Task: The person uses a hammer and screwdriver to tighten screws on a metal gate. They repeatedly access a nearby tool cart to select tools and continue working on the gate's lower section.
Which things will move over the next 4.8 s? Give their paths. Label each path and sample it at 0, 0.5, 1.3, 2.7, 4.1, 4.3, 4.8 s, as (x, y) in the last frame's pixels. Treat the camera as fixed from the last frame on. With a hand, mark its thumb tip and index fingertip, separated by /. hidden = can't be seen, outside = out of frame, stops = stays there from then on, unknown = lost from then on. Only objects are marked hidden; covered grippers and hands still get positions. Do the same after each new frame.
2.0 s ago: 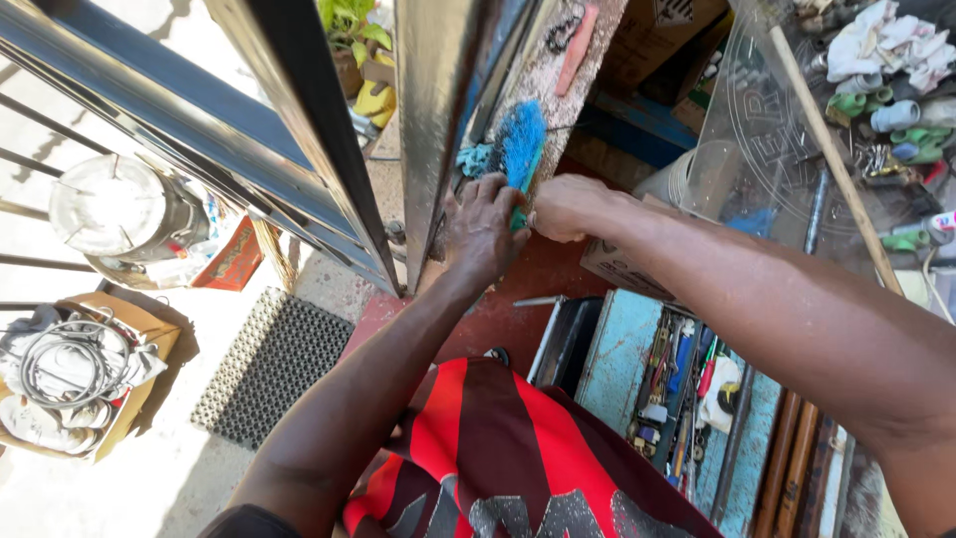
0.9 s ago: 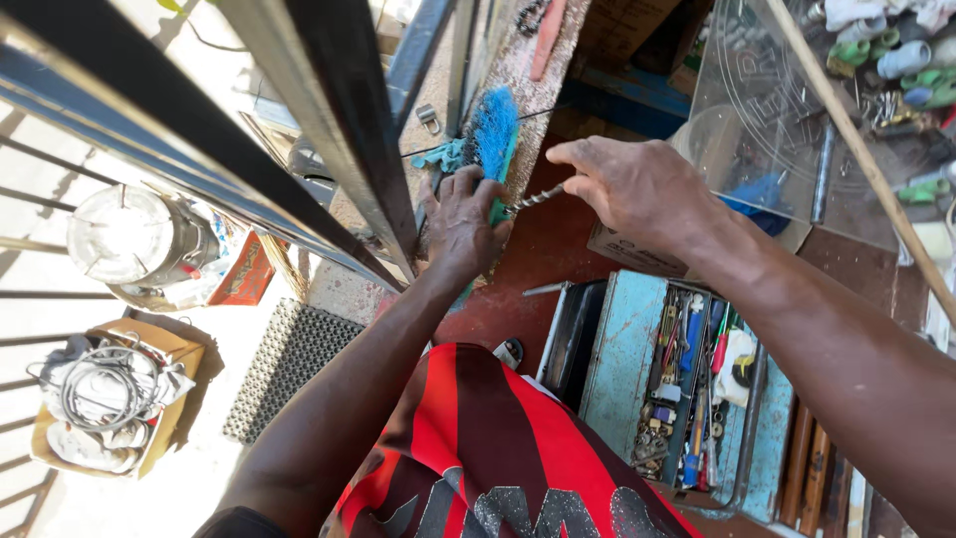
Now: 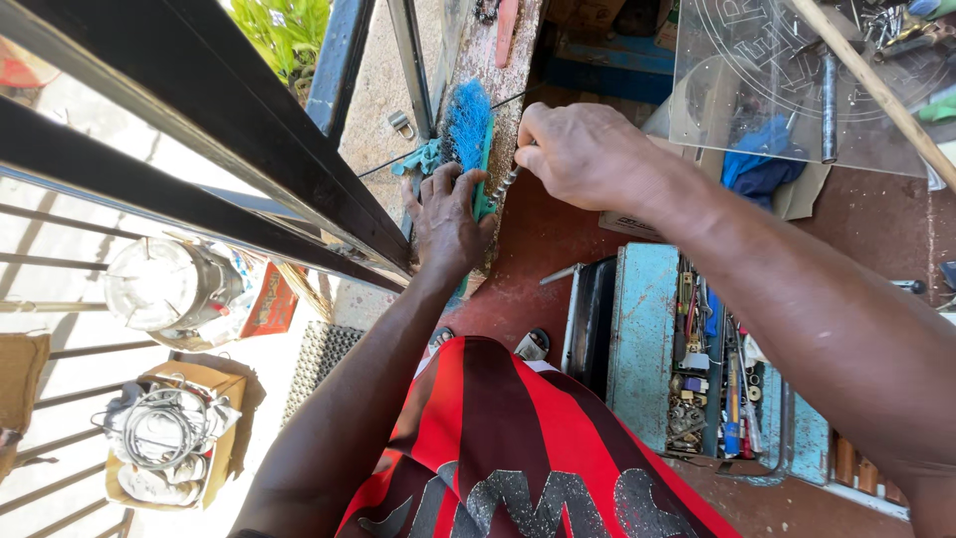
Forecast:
metal twist drill bit: (508, 179) (506, 187) (521, 181) (524, 163) hidden hidden hidden
blue-bristled green broom head: (471, 146) (466, 147) (468, 152) (448, 143) stops
left hand: (491, 223)/(481, 174) (489, 222)/(480, 173) (490, 215)/(482, 170) (521, 171)/(526, 166) (499, 169)/(512, 145) (500, 168)/(499, 148) (488, 162)/(483, 146)
right hand: (516, 153)/(535, 140) (519, 169)/(541, 159) (527, 149)/(573, 169) (541, 149)/(569, 155) (601, 212)/(604, 213) (542, 164)/(544, 164) (524, 144)/(528, 146)

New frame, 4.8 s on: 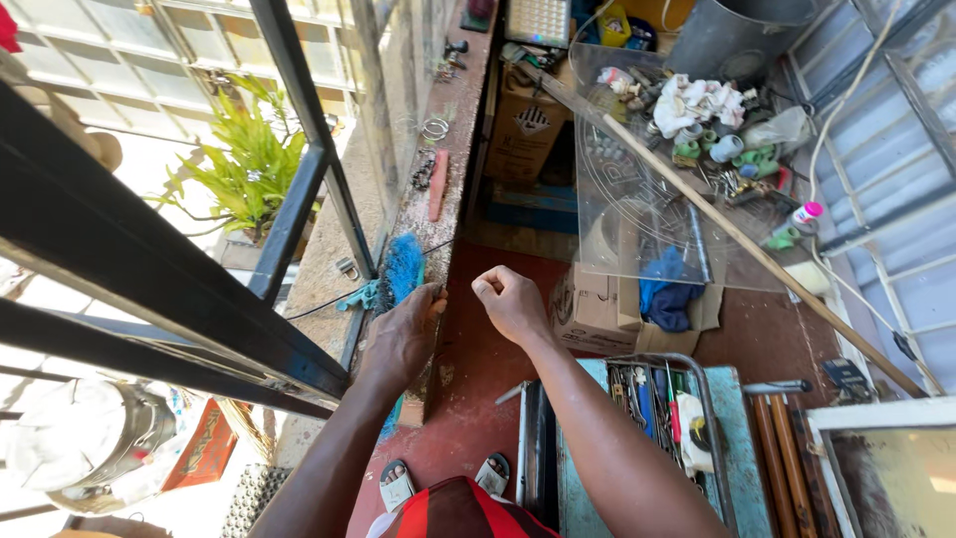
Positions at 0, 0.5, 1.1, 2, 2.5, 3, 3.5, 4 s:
claw hammer with metal handle: (695, 229) (695, 229) (700, 234) (700, 223) (532, 509) outside outside outside
metal twist drill bit: hidden hidden hidden hidden (483, 299) (482, 303) (464, 295) (458, 299)
left hand: (441, 304)/(437, 289) (455, 308)/(453, 293) (418, 319)/(414, 308) (463, 315)/(465, 295) (469, 313)/(479, 306) (462, 315)/(472, 314) (452, 310)/(460, 312) (445, 318)/(454, 318)
right hand: (477, 282)/(481, 282) (634, 283)/(635, 286) (690, 281)/(704, 271) (692, 272)/(682, 274) (569, 417)/(550, 404) (573, 417)/(551, 399) (540, 407)/(534, 403) (546, 395)/(533, 380)

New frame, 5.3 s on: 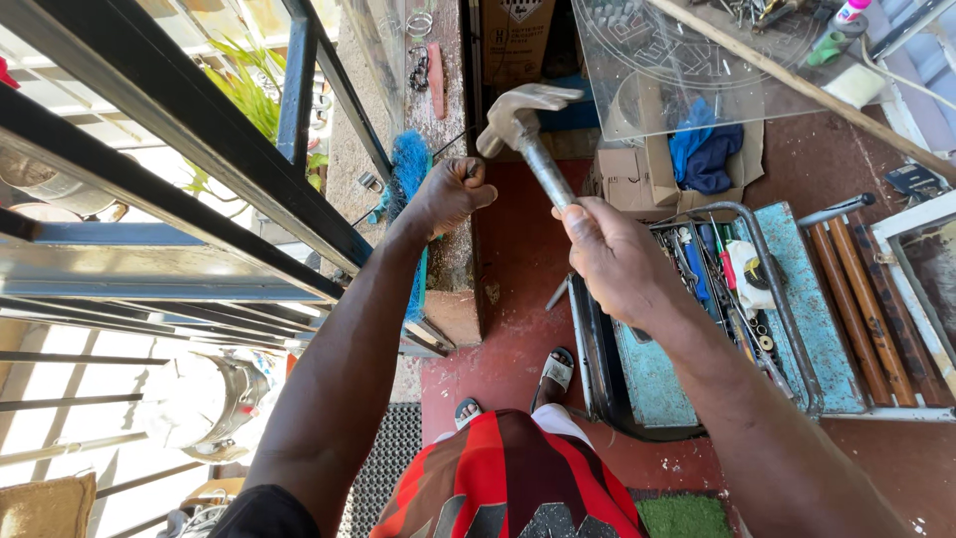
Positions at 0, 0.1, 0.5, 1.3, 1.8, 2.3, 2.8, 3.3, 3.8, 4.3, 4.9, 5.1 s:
claw hammer with metal handle: (548, 173) (552, 167) (534, 164) (555, 172) (566, 170) (545, 168) (541, 159) (530, 166) (526, 164) (518, 177) (533, 166) (553, 144)
left hand: (493, 196)/(461, 193) (494, 196)/(462, 192) (499, 174)/(475, 178) (503, 173)/(492, 175) (498, 178)/(468, 186) (495, 192)/(469, 189) (500, 191)/(457, 189) (490, 199)/(457, 193) (489, 188)/(466, 183) (491, 166)/(467, 172) (476, 169)/(473, 172) (478, 175)/(461, 194)
right hand: (573, 215)/(559, 219) (565, 213)/(554, 213) (561, 197)/(545, 212) (575, 215)/(555, 223) (586, 208)/(566, 213) (572, 195)/(555, 210) (575, 192)/(564, 196) (560, 201)/(554, 206) (555, 194)/(542, 208) (546, 205)/(538, 214) (562, 199)/(551, 206) (572, 192)/(559, 193)

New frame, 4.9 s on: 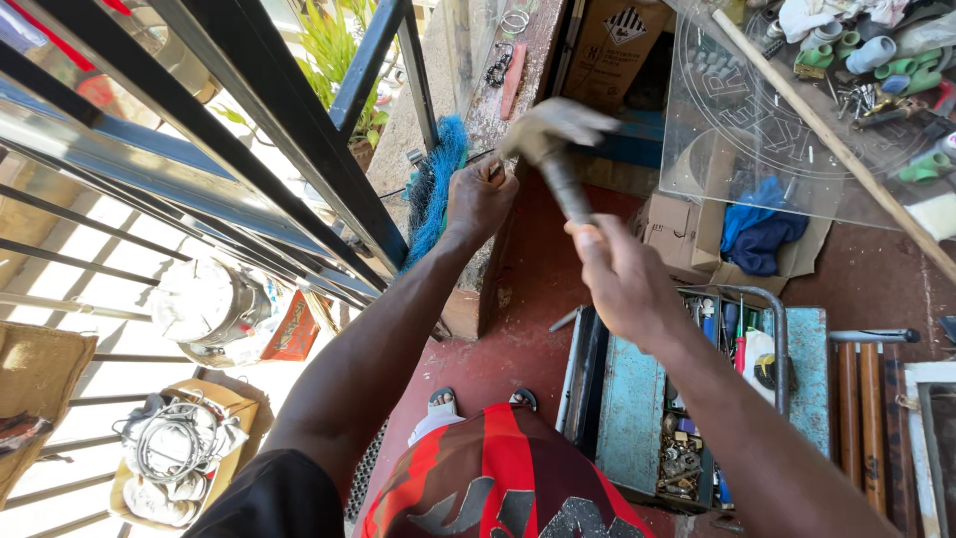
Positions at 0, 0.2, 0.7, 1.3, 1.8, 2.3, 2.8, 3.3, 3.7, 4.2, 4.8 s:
claw hammer with metal handle: (563, 187) (590, 170) (586, 173) (600, 170) (554, 193) (618, 254) (692, 372) (705, 366) (699, 374) (691, 386) (691, 386)
metal twist drill bit: (493, 170) (491, 170) (500, 156) (496, 171) hidden hidden hidden hidden hidden (472, 211) (482, 210)
blue-bristled green broom head: (436, 187) (436, 187) (436, 187) (436, 187) (436, 187) (436, 187) (436, 187) (564, 166) (493, 161) (425, 164) (401, 163)
left hand: (507, 172)/(503, 174) (507, 178)/(486, 192) (506, 189)/(485, 187) (506, 201)/(481, 187) (513, 210)/(511, 185) (494, 183)/(495, 165) (489, 188)/(484, 194) (474, 209)/(471, 196) (480, 226)/(484, 205) (451, 237)/(453, 201) (457, 240)/(459, 202)
right hand: (582, 228)/(570, 230) (593, 224)/(581, 219) (589, 215)/(580, 220) (599, 217)/(578, 217) (570, 236)/(549, 241) (615, 283)/(628, 278) (680, 395)/(693, 393) (689, 366)/(713, 363) (486, 220)/(477, 178) (497, 203)/(495, 202) (512, 196)/(524, 197)

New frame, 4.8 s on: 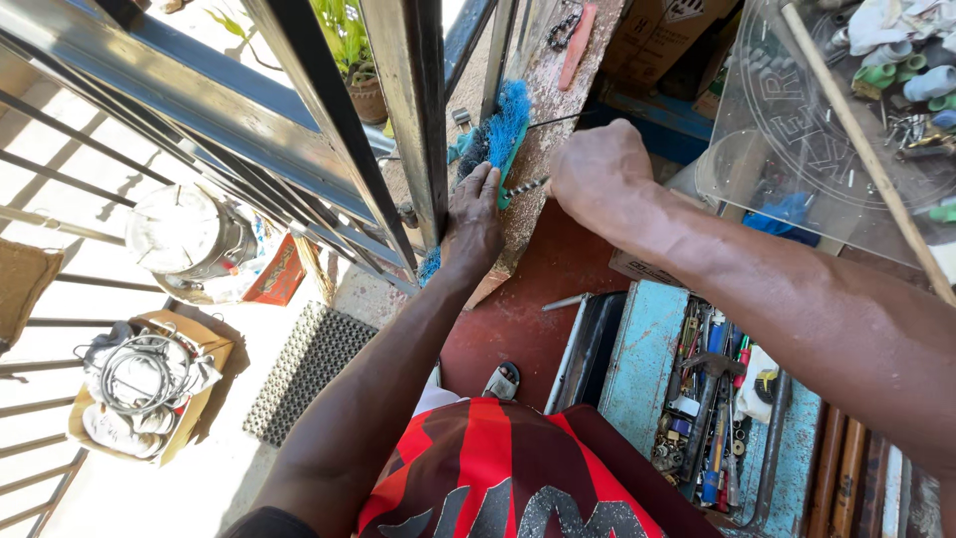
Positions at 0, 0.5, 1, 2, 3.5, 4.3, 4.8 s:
right hand: (565, 177)/(578, 180) (559, 186)/(570, 188) (553, 178)/(563, 176) (541, 198)/(546, 198) (520, 197)/(530, 208) (549, 203)/(557, 206) (558, 202)/(574, 204)

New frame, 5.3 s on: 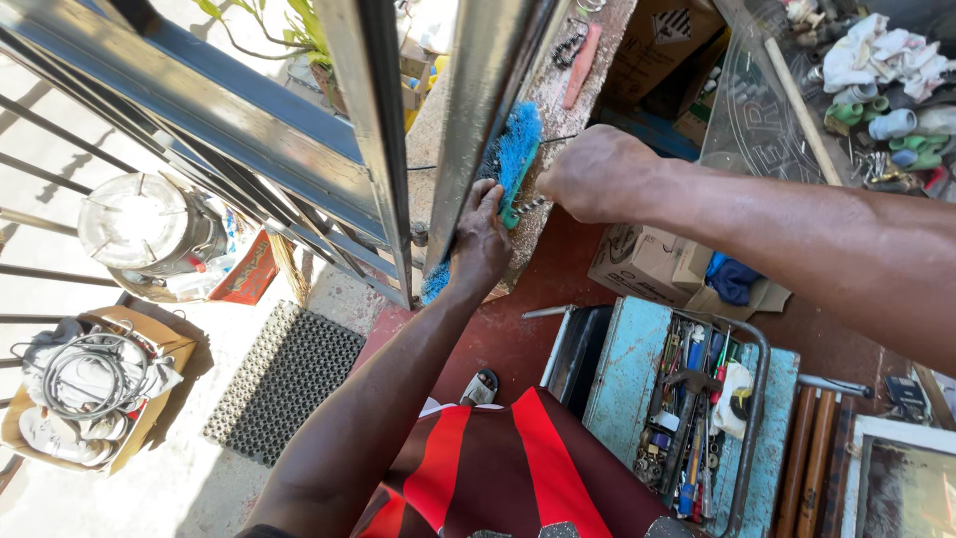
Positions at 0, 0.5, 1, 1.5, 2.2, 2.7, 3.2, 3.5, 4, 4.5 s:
right hand: (563, 187)/(570, 188) (561, 199)/(575, 196) (566, 193)/(565, 184) (563, 193)/(579, 193) (556, 181)/(574, 171) (581, 205)/(580, 205) (560, 204)/(573, 205) (567, 197)/(575, 195) (556, 169)/(568, 179) (565, 179)/(558, 181)

